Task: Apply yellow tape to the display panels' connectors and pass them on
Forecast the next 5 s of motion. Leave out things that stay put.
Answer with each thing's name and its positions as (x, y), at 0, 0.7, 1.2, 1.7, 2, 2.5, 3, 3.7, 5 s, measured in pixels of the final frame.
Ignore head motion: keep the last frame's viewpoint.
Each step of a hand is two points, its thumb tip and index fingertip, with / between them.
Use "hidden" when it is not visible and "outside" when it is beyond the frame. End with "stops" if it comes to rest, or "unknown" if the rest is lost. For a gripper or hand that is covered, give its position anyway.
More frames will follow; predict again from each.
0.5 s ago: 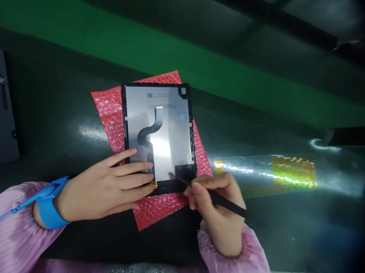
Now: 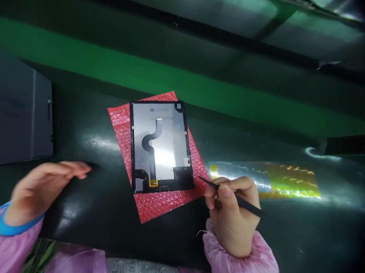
black tweezers: (231, 196) (202, 230) (193, 152) (163, 143) (161, 143) (171, 119) (287, 191) (332, 190) hidden
display panel with flex cable: (161, 146) (161, 146) (161, 146) (161, 146) (161, 146) (161, 146) (168, 91) (72, 19) (72, 19)
red bubble wrap bag: (158, 156) (158, 156) (158, 156) (158, 156) (158, 156) (158, 156) (167, 103) (81, 33) (81, 33)
white tape strip: hidden (127, 193) (156, 151) (147, 142) (147, 143) (144, 139) (123, 109) (78, 45) (78, 45)
small yellow tape piece: (153, 183) (153, 183) (153, 183) (153, 183) (153, 183) (153, 183) (174, 120) (179, 61) hidden
right hand: (218, 184)/(226, 193) (175, 213)/(178, 209) (156, 152)/(185, 150) (143, 146)/(160, 144) (140, 147)/(158, 144) (155, 116)/(172, 120) (278, 180)/(275, 180) (303, 169)/(298, 177) (241, 153)/(248, 142)

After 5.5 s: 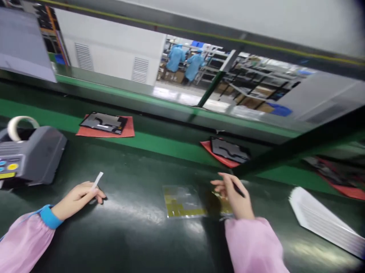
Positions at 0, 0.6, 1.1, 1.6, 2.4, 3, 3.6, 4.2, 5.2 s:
black tweezers: (236, 187) (233, 154) (174, 148) (176, 146) (186, 140) (147, 188) (165, 202) (163, 206) (160, 207)
display panel with flex cable: (230, 150) (225, 149) (180, 143) (164, 144) (166, 134) (150, 162) (142, 178) (144, 176) (144, 176)
red bubble wrap bag: (222, 155) (215, 151) (165, 143) (145, 157) (163, 180) (145, 187) (148, 189) stops
white tape strip: (98, 180) (151, 172) (132, 167) (119, 160) (127, 157) (109, 155) (106, 171) (123, 198) (122, 198)
small yellow tape piece: hidden hidden hidden hidden hidden (162, 167) (144, 185) (140, 197) hidden
left hand: (101, 193)/(99, 201) (162, 191)/(166, 182) (154, 184)/(142, 156) (144, 165)/(128, 150) (148, 169)/(146, 156) (125, 154)/(117, 149) (121, 178)/(123, 163) (126, 198)/(144, 189) (129, 196)/(144, 190)
right hand: (224, 176)/(217, 177) (217, 156)/(218, 155) (168, 151)/(172, 147) (168, 148)/(178, 143) (177, 136)/(183, 140) (141, 177)/(140, 185) (161, 191)/(152, 191) (153, 203)/(158, 206) (149, 206)/(153, 206)

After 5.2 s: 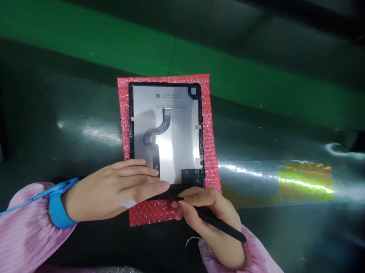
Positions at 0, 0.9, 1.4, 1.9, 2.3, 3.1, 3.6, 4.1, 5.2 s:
black tweezers: (206, 217) (204, 216) (204, 215) (203, 216) (238, 226) (188, 145) (174, 130) (178, 99) (311, 219)
display panel with flex cable: (167, 140) (167, 140) (167, 140) (167, 140) (167, 140) (167, 140) (167, 140) (167, 140) outside
red bubble wrap bag: (168, 149) (168, 149) (168, 149) (168, 149) (168, 149) (168, 149) (168, 149) (168, 149) (154, 25)
white tape strip: (128, 204) (121, 220) (121, 218) (155, 205) (165, 224) (160, 147) (152, 139) (146, 135) outside
left hand: (141, 191)/(173, 187) (143, 195)/(160, 194) (144, 196)/(159, 196) (147, 199)/(159, 194) (156, 211)/(171, 206) (147, 204)/(154, 200) (130, 161)/(144, 153) (131, 163)/(142, 158) (203, 91)/(214, 55)
right hand: (179, 203)/(190, 211) (178, 201)/(189, 210) (178, 201)/(189, 210) (177, 202)/(187, 211) (208, 258)/(211, 245) (153, 150)/(180, 148) (142, 136)/(165, 132) (145, 108)/(174, 97) (319, 209)/(265, 187)

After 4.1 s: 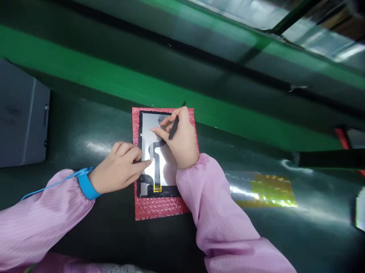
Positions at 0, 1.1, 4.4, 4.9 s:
black tweezers: (176, 124) (267, 209) hidden (203, 136)
display panel with flex cable: (163, 154) (154, 66) (75, 53) (75, 53)
red bubble wrap bag: (164, 163) (159, 76) (80, 63) (80, 63)
display panel with flex cable: (357, 141) (357, 141) (315, 121) (233, 119)
red bubble wrap bag: (348, 146) (348, 146) (309, 125) (235, 126)
white tape strip: (149, 148) (65, 55) stops
white tape strip: hidden hidden (148, 138) (132, 115)
left hand: (141, 166)/(149, 164) (192, 119)/(198, 98) (157, 167)/(155, 147) (163, 140)/(141, 112)
right hand: (153, 128)/(173, 122) (269, 200)/(238, 188) (275, 123)/(283, 118) (208, 127)/(206, 131)

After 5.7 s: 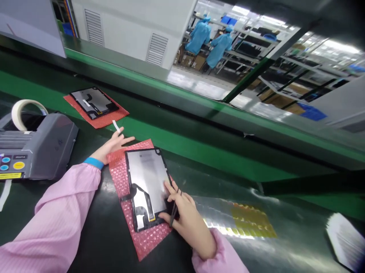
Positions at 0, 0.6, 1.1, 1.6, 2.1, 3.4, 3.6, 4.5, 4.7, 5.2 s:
black tweezers: (174, 209) (190, 229) (186, 233) (184, 238) (182, 237) (182, 237) (182, 237) (205, 233) (200, 246) (218, 232)
display panel with flex cable: (148, 187) (156, 186) stops
red bubble wrap bag: (143, 199) (148, 193) stops
white tape strip: (116, 127) (135, 227) (151, 228) (159, 243) (160, 242) (162, 237) (161, 238) (165, 272) (177, 262) (202, 240)
small yellow tape piece: (184, 193) (156, 213) (156, 225) hidden hidden (154, 221) (154, 221) (150, 221) stops
left hand: (123, 134)/(124, 127) (126, 215)/(148, 211) (131, 220)/(159, 211) (137, 220)/(159, 222) (138, 220)/(157, 217) (140, 216)/(154, 221) (138, 216)/(154, 222) (150, 249)/(165, 253) outside (148, 220)/(153, 213)
right hand: (161, 212)/(166, 205) (188, 221)/(175, 220) (174, 222)/(181, 234) (168, 226)/(175, 238) (164, 225)/(167, 233) (163, 226)/(164, 232) (163, 226)/(165, 233) (207, 252)/(195, 253) outside (199, 234)/(219, 241)

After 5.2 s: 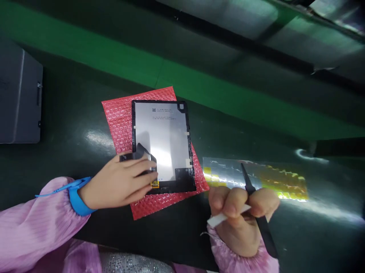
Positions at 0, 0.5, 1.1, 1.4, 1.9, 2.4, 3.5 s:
black tweezers: (258, 211) (221, 182) (169, 143) (165, 143) (165, 141) (164, 139) (261, 197)
display panel with flex cable: (163, 146) (163, 146) (163, 146) (163, 146) (163, 146) (163, 146) (176, 108)
red bubble wrap bag: (154, 152) (154, 152) (154, 152) (154, 152) (154, 152) (154, 152) (169, 118)
white tape strip: (227, 215) (190, 174) (151, 146) (147, 145) (146, 146) (144, 142) hidden
small yellow tape piece: (155, 184) (155, 184) (155, 184) (155, 184) (155, 184) (155, 184) (181, 138)
left hand: (152, 189)/(159, 179) (143, 161)/(155, 155) (136, 154)/(150, 136) (135, 154)/(150, 134) (132, 154)/(148, 153) (131, 154)/(146, 156) (167, 142)/(174, 109)
right hand: (227, 212)/(252, 216) (182, 178)/(217, 175) (142, 151)/(166, 145) (139, 146)/(162, 143) (143, 146)/(162, 144) (141, 139)/(162, 138) (237, 186)/(251, 191)

